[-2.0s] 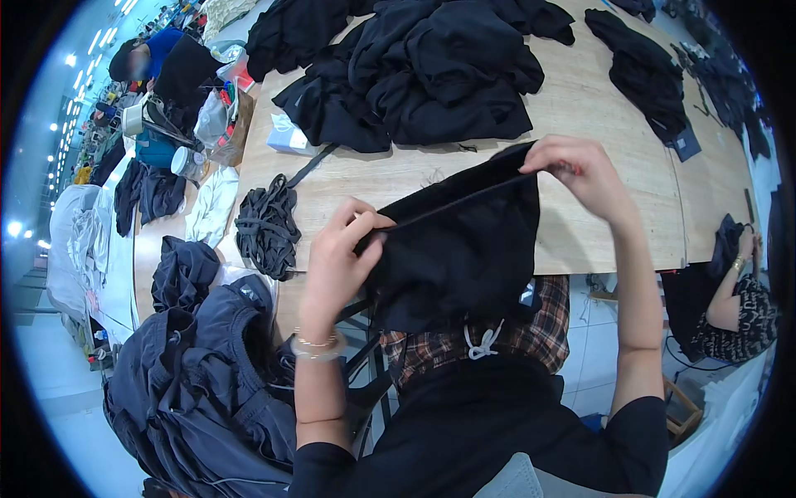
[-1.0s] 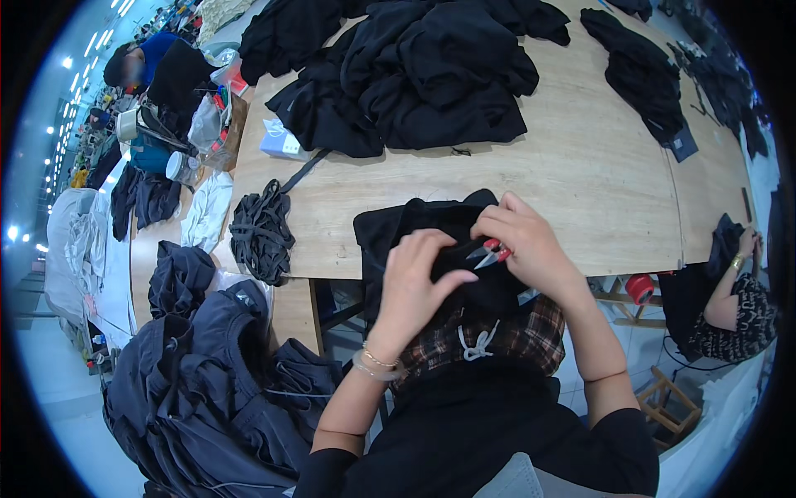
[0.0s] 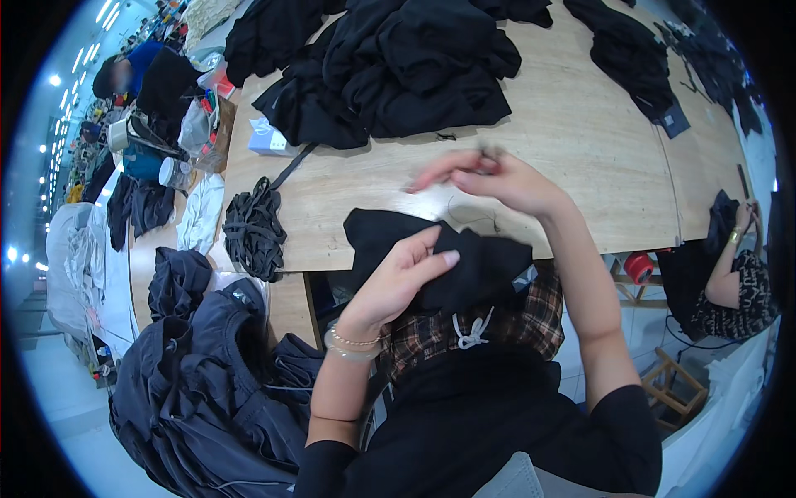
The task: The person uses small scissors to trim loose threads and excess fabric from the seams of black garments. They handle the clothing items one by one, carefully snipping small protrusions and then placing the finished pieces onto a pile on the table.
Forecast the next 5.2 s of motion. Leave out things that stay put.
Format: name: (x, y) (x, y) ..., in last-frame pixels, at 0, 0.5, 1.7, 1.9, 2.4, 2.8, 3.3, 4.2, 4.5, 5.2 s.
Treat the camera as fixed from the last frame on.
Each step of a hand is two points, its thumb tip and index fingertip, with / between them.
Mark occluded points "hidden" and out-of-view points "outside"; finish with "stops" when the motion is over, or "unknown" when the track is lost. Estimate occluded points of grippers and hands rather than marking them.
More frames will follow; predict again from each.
black garment: (448, 264) (419, 310) (442, 247) (440, 248) (441, 250) (448, 250) (452, 248) (446, 252) stops
small red-handled thread scissors: (488, 161) (435, 153) (482, 208) (476, 208) (473, 208) (493, 188) (533, 167) (464, 214) stops
left hand: (458, 252)/(471, 244) (346, 316)/(342, 296) (423, 217)/(424, 198) (426, 218)/(427, 199) (429, 219)/(431, 199) (438, 225)/(440, 208) (443, 242)/(438, 232) (438, 244)/(438, 234) stops
right hand: (448, 179)/(432, 191) (398, 197)/(369, 201) (472, 220)/(495, 203) (462, 221)/(487, 204) (459, 218)/(481, 204) (470, 203)/(489, 187) (497, 166)/(494, 166) (471, 229)/(466, 199) stops

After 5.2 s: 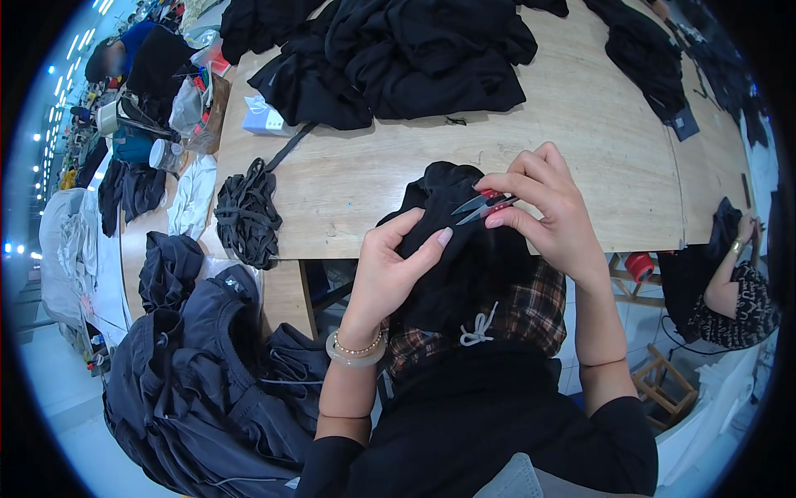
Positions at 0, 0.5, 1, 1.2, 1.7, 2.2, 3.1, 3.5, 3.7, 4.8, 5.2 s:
small red-handled thread scissors: (484, 205) (480, 208) (479, 208) (479, 215) (484, 211) (492, 210) (491, 225) (483, 209) (478, 210) (486, 212) (485, 213)
left hand: (447, 236)/(447, 229) (445, 236)/(448, 224) (446, 235)/(447, 226) (447, 238)/(451, 226) (450, 234)/(453, 221) (440, 221)/(448, 212) (430, 215)/(445, 215) (439, 230)/(447, 229) (440, 232)/(447, 230) (441, 224)/(449, 221) (440, 225)/(447, 221)
right hand: (491, 221)/(486, 188) (489, 225)/(487, 191) (483, 227)/(478, 191) (480, 237)/(475, 200) (484, 231)/(488, 196) (492, 232)/(503, 201) (486, 244)/(496, 208) (481, 233)/(495, 195) (477, 235)/(489, 195) (486, 235)/(497, 200) (483, 237)/(497, 200)

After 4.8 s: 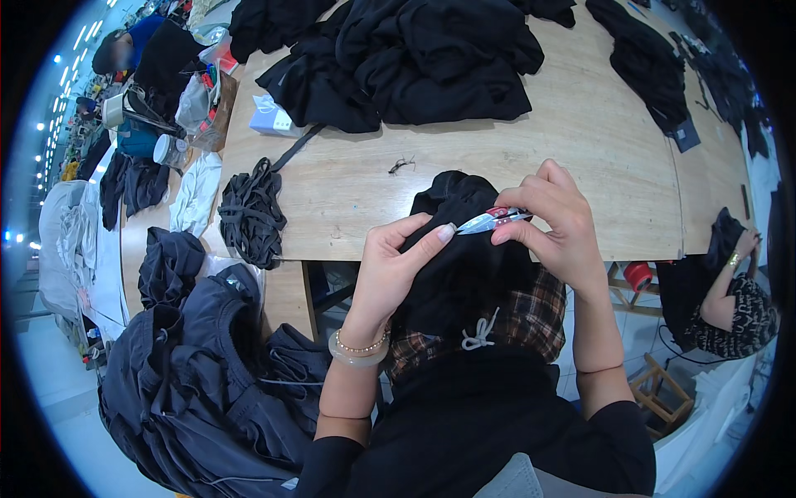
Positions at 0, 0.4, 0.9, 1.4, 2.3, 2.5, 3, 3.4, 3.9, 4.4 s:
small red-handled thread scissors: (494, 219) (493, 220) (493, 220) (491, 224) (489, 225) (495, 245) (497, 191) (468, 222) (485, 202) (490, 190)
left hand: (450, 230)/(457, 226) (448, 230)/(455, 227) (451, 231)/(458, 230) (452, 233)/(460, 237) (447, 226)/(455, 242) (440, 222)/(455, 233) (460, 243)/(464, 236) (445, 233)/(452, 229) (443, 236)/(449, 231) (443, 228)/(446, 221)
right hand: (493, 241)/(505, 208) (490, 243)/(504, 208) (493, 236)/(500, 212) (491, 245)/(502, 212) (489, 253)/(499, 215) (497, 262)/(497, 219) (478, 190)/(475, 178) (472, 214)/(462, 193) (477, 208)/(473, 189) (475, 196)/(478, 190)

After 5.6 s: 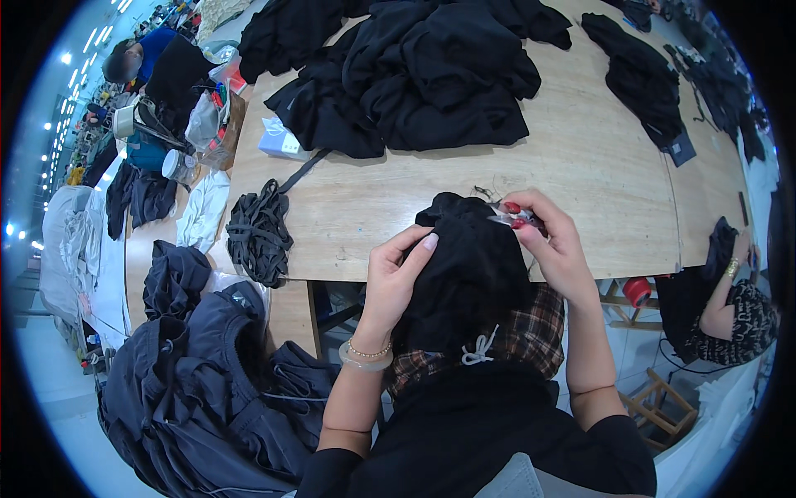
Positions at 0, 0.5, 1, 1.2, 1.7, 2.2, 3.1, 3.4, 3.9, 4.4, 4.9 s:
small red-handled thread scissors: (515, 217) (482, 227) (481, 224) (476, 228) (476, 229) (475, 230) (482, 232) (487, 223) (476, 232) (458, 256) (487, 218)
left hand: (433, 241)/(443, 236) (436, 246)/(443, 245) (435, 245)/(442, 248) (434, 246)/(441, 249) (434, 245)/(442, 247) (434, 247)/(442, 249) (425, 247)/(437, 248) (424, 247)/(436, 246) (426, 245)/(438, 248) (426, 239)/(440, 246) (437, 241)/(428, 225)
right hand: (504, 233)/(503, 220) (482, 247)/(485, 213) (482, 243)/(484, 207) (479, 249)/(480, 211) (479, 253)/(481, 212) (478, 256)/(479, 212) (479, 251)/(483, 216) (482, 249)/(485, 210) (477, 247)/(477, 215) (456, 252)/(457, 228) (463, 228)/(459, 231)

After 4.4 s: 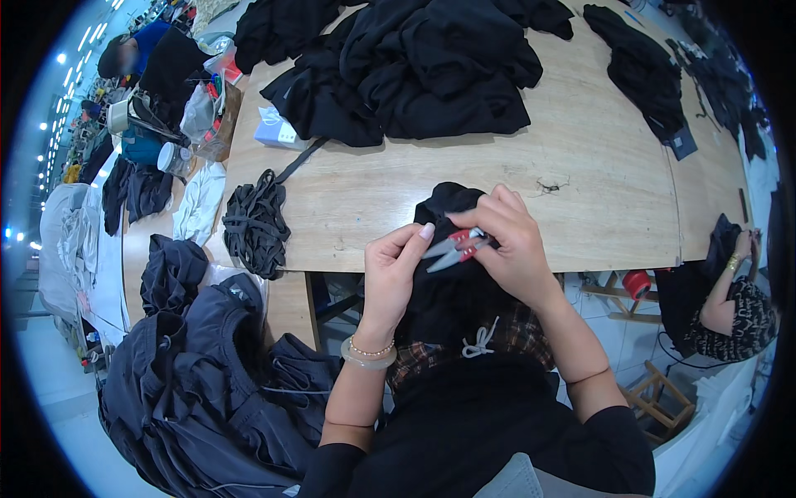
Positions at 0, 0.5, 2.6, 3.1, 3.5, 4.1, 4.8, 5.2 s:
small red-handled thread scissors: (459, 247) (488, 208) (457, 218) (469, 210) (463, 218) (464, 218) (480, 203) (477, 218)
left hand: (426, 229)/(440, 236) (437, 231)/(428, 215) (423, 214)/(422, 222) (428, 234)/(414, 208) (432, 245)/(423, 211) (435, 249)/(427, 211) (427, 240)/(414, 208) (428, 237)/(416, 207)
right hand: (457, 242)/(458, 218) (464, 218)/(459, 221) (464, 231)/(461, 208) (473, 227)/(471, 194) (475, 235)/(470, 197) (474, 237)/(465, 200) (482, 227)/(477, 196) (482, 235)/(480, 205)

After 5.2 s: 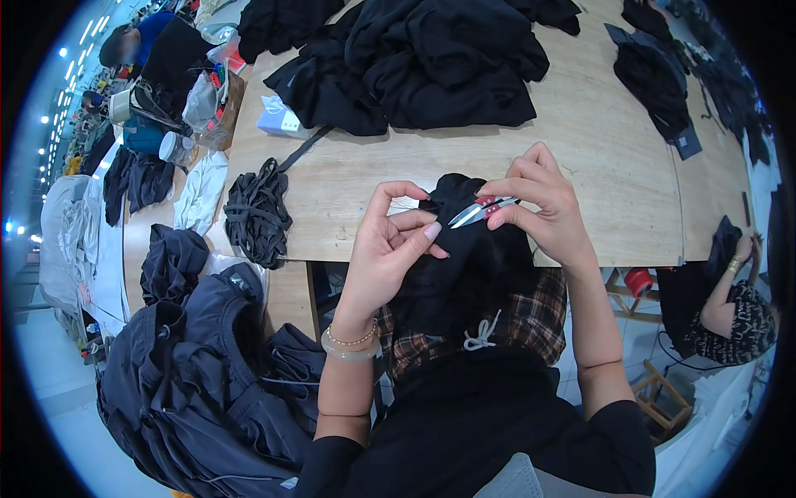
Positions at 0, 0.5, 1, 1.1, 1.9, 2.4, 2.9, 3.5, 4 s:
small red-handled thread scissors: (484, 208) (487, 204) (495, 184) (488, 190) (498, 187) (493, 193) (487, 201) (477, 186) (444, 191)
left hand: (434, 225)/(422, 195) (434, 226)/(422, 193) (429, 222)/(418, 189) (429, 221)/(419, 187) (430, 218)/(420, 185) (438, 220)/(427, 189) (436, 214)/(425, 189) (434, 215)/(422, 195) (430, 208)/(429, 208)
right hand: (488, 225)/(487, 194) (490, 220)/(489, 192) (491, 206)/(493, 178) (489, 208)/(490, 180) (480, 210)/(480, 182) (490, 197)/(481, 181) (481, 205)/(480, 188) (461, 197)/(456, 185) (449, 207)/(444, 193)

